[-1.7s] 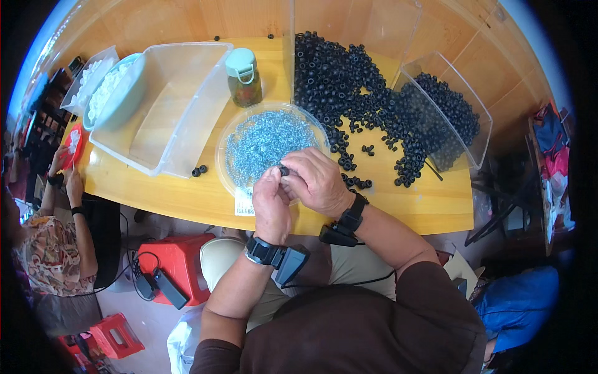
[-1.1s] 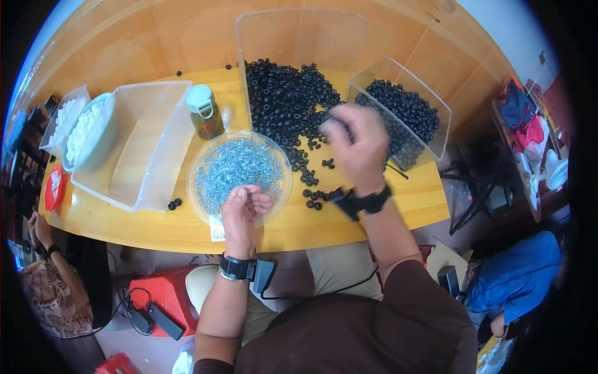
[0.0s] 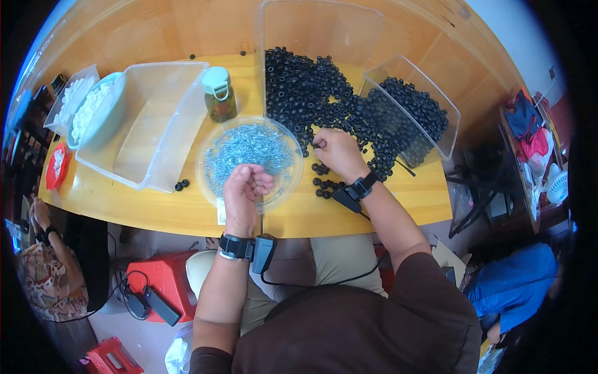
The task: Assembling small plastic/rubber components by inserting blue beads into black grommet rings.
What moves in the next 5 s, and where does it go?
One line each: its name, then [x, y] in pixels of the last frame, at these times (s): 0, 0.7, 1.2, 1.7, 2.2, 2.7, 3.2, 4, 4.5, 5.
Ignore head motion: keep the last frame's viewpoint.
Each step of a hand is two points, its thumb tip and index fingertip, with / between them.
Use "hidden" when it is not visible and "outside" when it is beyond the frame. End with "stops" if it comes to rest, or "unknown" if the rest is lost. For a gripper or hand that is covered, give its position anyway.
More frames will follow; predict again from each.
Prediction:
black grommet ring: [316, 145] [255, 173] [247, 174] [217, 167] [214, 171] [241, 175] [252, 177] [249, 175] [247, 175] [243, 177]
left hand: [244, 168]/[259, 169] [247, 171]/[261, 162] [237, 176]/[252, 168] [210, 171]/[225, 167] [207, 175]/[219, 170] [234, 175]/[245, 173] [244, 176]/[254, 174] [240, 176]/[252, 175] [237, 173]/[250, 174] [233, 178]/[249, 178]
right hand: [317, 151]/[318, 146] [260, 176]/[246, 164] [254, 174]/[248, 167] [266, 164]/[263, 160] [269, 183]/[271, 181] [264, 157]/[259, 155] [261, 167]/[255, 160] [260, 165]/[254, 161] [258, 162]/[253, 158] [259, 158]/[255, 154]

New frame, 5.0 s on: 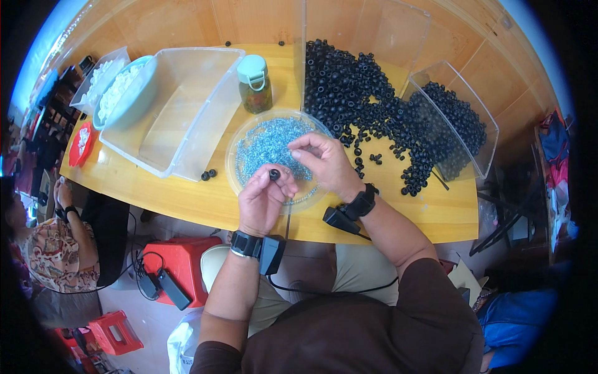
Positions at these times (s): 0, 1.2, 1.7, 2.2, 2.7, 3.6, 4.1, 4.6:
black grommet ring: [274, 174] [272, 170] [279, 170] [280, 168] [275, 166] [280, 167] [293, 171] [275, 169]
small black insert: hidden hidden hidden hidden hidden hidden [334, 152] [282, 157]
left hand: [263, 173]/[280, 175] [265, 169]/[277, 169] [273, 170]/[284, 169] [272, 165]/[285, 167] [266, 168]/[279, 163] [272, 166]/[283, 169] [283, 170]/[295, 172] [263, 169]/[280, 168]
right hand: [293, 155]/[289, 150] [295, 160]/[292, 160] [291, 169]/[289, 165] [290, 172]/[287, 165] [288, 170]/[286, 163] [360, 178]/[363, 174] [337, 155]/[333, 147] [289, 158]/[279, 153]

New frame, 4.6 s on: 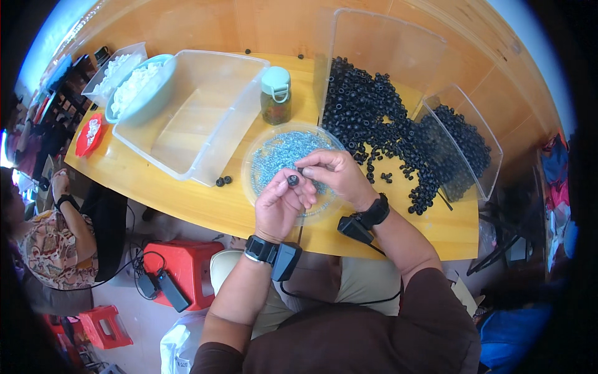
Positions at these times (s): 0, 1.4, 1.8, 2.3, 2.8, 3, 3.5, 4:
right hand: [306, 171]/[297, 165] [312, 165]/[305, 161] [312, 166]/[305, 162] [309, 169]/[302, 167] [313, 165]/[308, 163] [312, 168]/[308, 168] [309, 170]/[305, 170] [302, 183]/[299, 166]

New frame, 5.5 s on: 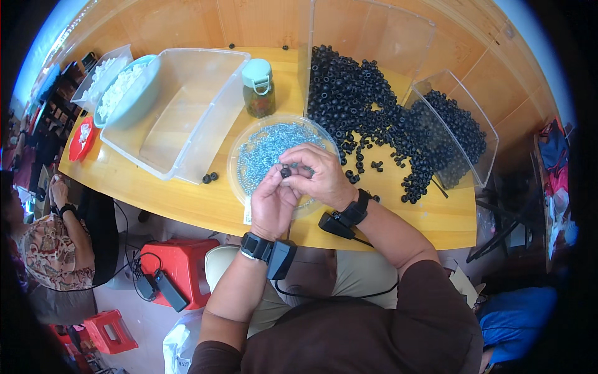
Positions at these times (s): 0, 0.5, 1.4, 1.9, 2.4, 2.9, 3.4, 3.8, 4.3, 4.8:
left hand: [275, 172]/[288, 165] [275, 169]/[291, 160] [275, 171]/[294, 169] [275, 173]/[293, 171] [274, 173]/[291, 179] [272, 171]/[290, 177] [272, 170]/[287, 169] [270, 168]/[287, 171] unknown
right hand: [289, 178]/[286, 161] [290, 178]/[284, 164] [291, 174]/[291, 158] [291, 178]/[292, 165] [291, 179]/[293, 167] [285, 177]/[286, 164] [287, 178]/[284, 164] [435, 98]/[444, 84] [370, 154]/[373, 153] [350, 163]/[350, 149]

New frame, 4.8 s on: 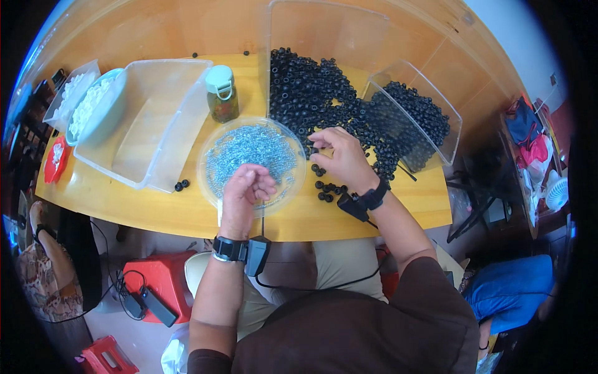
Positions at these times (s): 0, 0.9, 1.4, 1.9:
black grommet ring: [314, 151] [259, 174] [258, 175] [218, 164]
left hand: [250, 170]/[266, 171] [249, 173]/[267, 169] [249, 172]/[263, 170] [207, 166]/[224, 167]
right hand: [317, 157]/[315, 144] [267, 177]/[262, 168] [266, 176]/[261, 170] [268, 186]/[270, 186]

